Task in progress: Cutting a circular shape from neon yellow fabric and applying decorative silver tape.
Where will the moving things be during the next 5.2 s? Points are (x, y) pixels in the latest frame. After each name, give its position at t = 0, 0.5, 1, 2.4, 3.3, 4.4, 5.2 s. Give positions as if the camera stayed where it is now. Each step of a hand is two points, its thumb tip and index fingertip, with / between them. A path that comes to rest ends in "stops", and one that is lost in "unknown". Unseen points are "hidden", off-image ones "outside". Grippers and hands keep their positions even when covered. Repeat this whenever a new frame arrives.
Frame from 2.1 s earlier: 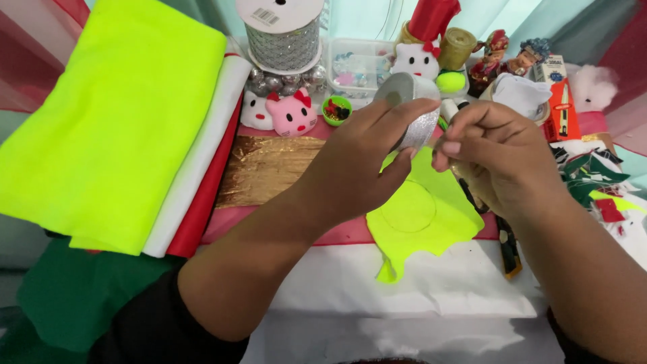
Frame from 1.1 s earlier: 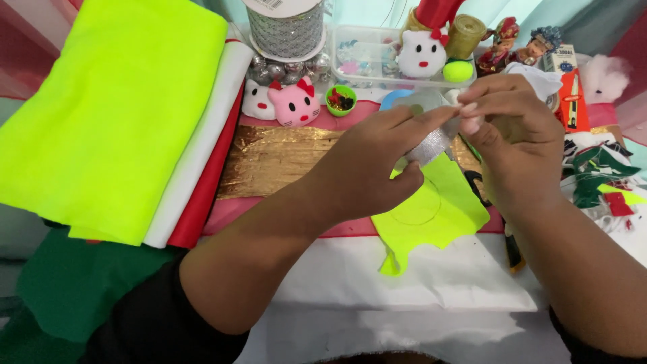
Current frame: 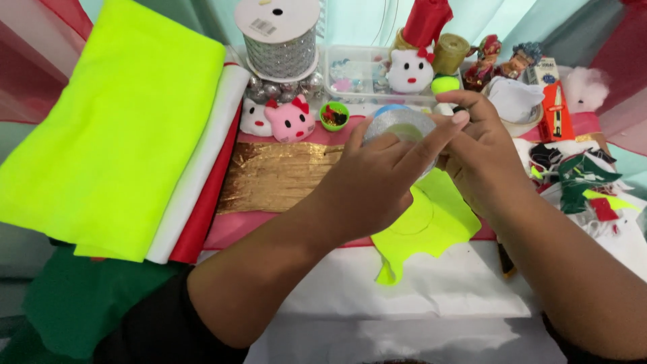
silver glitter ribbon roll: (402, 136) (407, 140) (412, 138) (417, 145) (415, 146) (409, 139) (400, 142)
left hand: (393, 178)/(452, 127) (392, 173)/(452, 130) (422, 187)/(425, 102) (408, 184)/(432, 105) (406, 180)/(433, 103) (427, 168)/(394, 88) (419, 174)/(395, 74)
right hand: (435, 123)/(438, 99) (435, 126)/(432, 102) (431, 135)/(445, 100) (429, 135)/(424, 113) (424, 141)/(420, 112) (459, 110)/(434, 100) (430, 141)/(418, 130)

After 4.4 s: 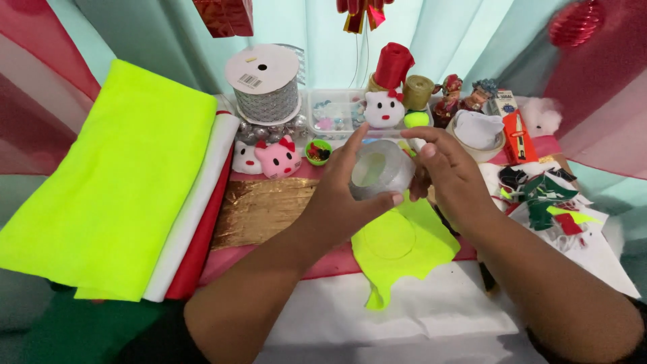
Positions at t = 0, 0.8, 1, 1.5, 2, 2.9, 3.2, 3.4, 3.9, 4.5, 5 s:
silver glitter ribbon roll: (382, 170) (375, 173) (375, 171) (382, 177) (376, 171) (373, 165) (376, 171) (375, 170) (373, 170) (369, 175) (381, 187)
left hand: (399, 195)/(366, 126) (392, 201)/(364, 116) (386, 201)/(376, 122) (384, 203)/(399, 138) (391, 196)/(377, 123) (396, 190)/(370, 120) (391, 197)/(379, 126) (389, 197)/(380, 127) (393, 193)/(378, 124) (382, 194)/(374, 126) (385, 204)/(394, 137)
right hand: (423, 143)/(403, 135) (401, 171)/(390, 162) (400, 170)/(389, 163) (396, 179)/(400, 123) (415, 151)/(403, 132) (401, 166)/(404, 164) (396, 180)/(404, 134) (396, 180)/(395, 129) (397, 172)/(399, 127) (393, 182)/(387, 137) (385, 192)/(384, 134)

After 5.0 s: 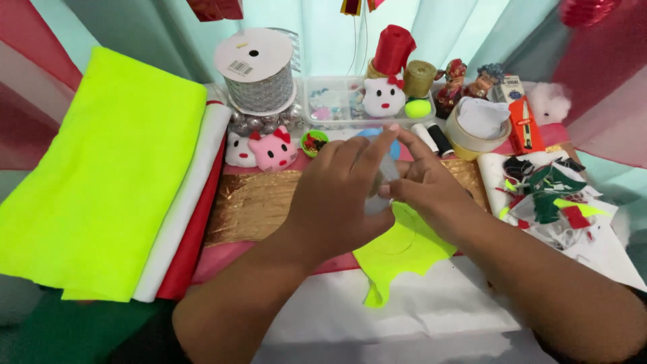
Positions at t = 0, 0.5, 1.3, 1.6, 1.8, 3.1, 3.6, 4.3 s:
silver glitter ribbon roll: (379, 184) (386, 180) (386, 190) (372, 173) (362, 165) (384, 188) (381, 183) (377, 176)
left hand: (383, 201)/(393, 131) (389, 206)/(411, 149) (389, 209)/(412, 137) (387, 197)/(372, 115) (381, 186)/(358, 109) (402, 209)/(399, 141) (403, 204)/(385, 132) (395, 215)/(381, 126)
right hand: (384, 189)/(383, 126) (385, 191)/(379, 137) (393, 174)/(379, 138) (417, 130)/(397, 129) (415, 138)/(399, 146) (391, 180)/(393, 158) (400, 175)/(383, 150) (405, 161)/(396, 151)

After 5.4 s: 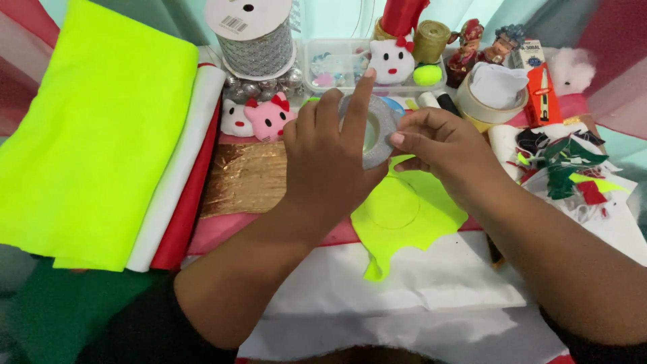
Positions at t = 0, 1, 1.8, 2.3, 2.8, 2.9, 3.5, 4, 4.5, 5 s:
silver glitter ribbon roll: (371, 132) (391, 199) (392, 196) (389, 201) (390, 196) (392, 184) (398, 148) (395, 146) (368, 141) (333, 104)
left hand: (401, 152)/(369, 76) (349, 179)/(350, 151) (336, 179)/(338, 154) (338, 178)/(336, 156) (342, 169)/(334, 137) (349, 157)/(347, 131) (388, 149)/(380, 99) (387, 145)/(385, 112) (357, 126)/(359, 103) (318, 94)/(319, 67)
right hand: (394, 137)/(397, 132) (391, 183)/(402, 168) (392, 180)/(401, 165) (388, 187)/(410, 179) (391, 181)/(412, 171) (397, 171)/(419, 157) (405, 134)/(430, 122) (402, 130)/(423, 119) (402, 129)/(397, 119) (409, 151)/(422, 156)

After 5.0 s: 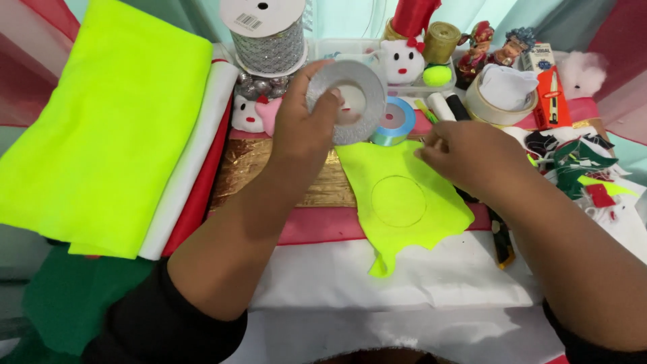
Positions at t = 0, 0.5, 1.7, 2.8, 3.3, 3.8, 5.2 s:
silver glitter ribbon roll: (348, 101) (345, 100) (371, 148) (351, 150) (361, 134) (362, 114) (377, 122)
neon yellow fabric scrap with drawn circle: (406, 200) (404, 202) (475, 88) (521, 91) (493, 149) (452, 237) (472, 201)
left hand: (334, 91)/(335, 64) (333, 90)/(331, 60) (364, 136)/(371, 102) (343, 136)/(341, 130) (347, 119)/(349, 111) (343, 99)/(344, 89) (346, 117)/(346, 97)
right hand: (420, 150)/(433, 156) (414, 169)/(428, 173) (535, 59)/(543, 36) (567, 60)/(579, 39) (586, 49)/(540, 77) (386, 187)/(384, 126) (457, 120)/(441, 95)

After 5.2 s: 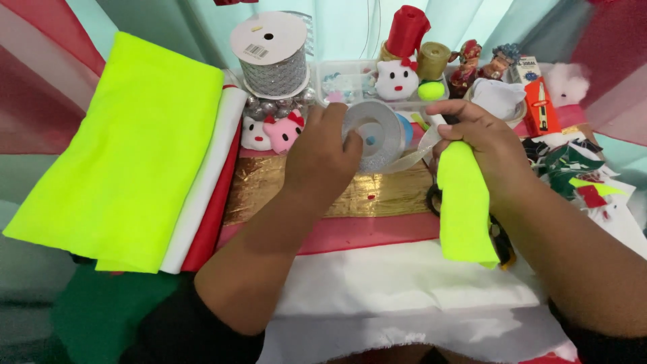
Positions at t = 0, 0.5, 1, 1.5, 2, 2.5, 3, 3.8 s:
silver glitter ribbon roll: (374, 136) (393, 158) (370, 135) (362, 115) (355, 96) (348, 79) stops
neon yellow fabric scrap with drawn circle: (465, 205) (453, 218) (430, 210) (465, 170) (466, 165) (411, 199) (386, 216) (391, 209)
left hand: (346, 134)/(345, 115) (374, 149)/(377, 123) (346, 130)/(343, 110) (353, 85)/(355, 51) (359, 76)/(356, 58) (243, 51)/(237, 43) (266, 76)/(250, 55) (270, 95)/(262, 62)
right hand: (447, 132)/(432, 110) (431, 140)/(420, 122) (415, 153)/(421, 102) (511, 94)/(520, 74) (496, 107)/(512, 76) (421, 160)/(415, 129) (407, 173)/(396, 157) (413, 174)/(390, 148)

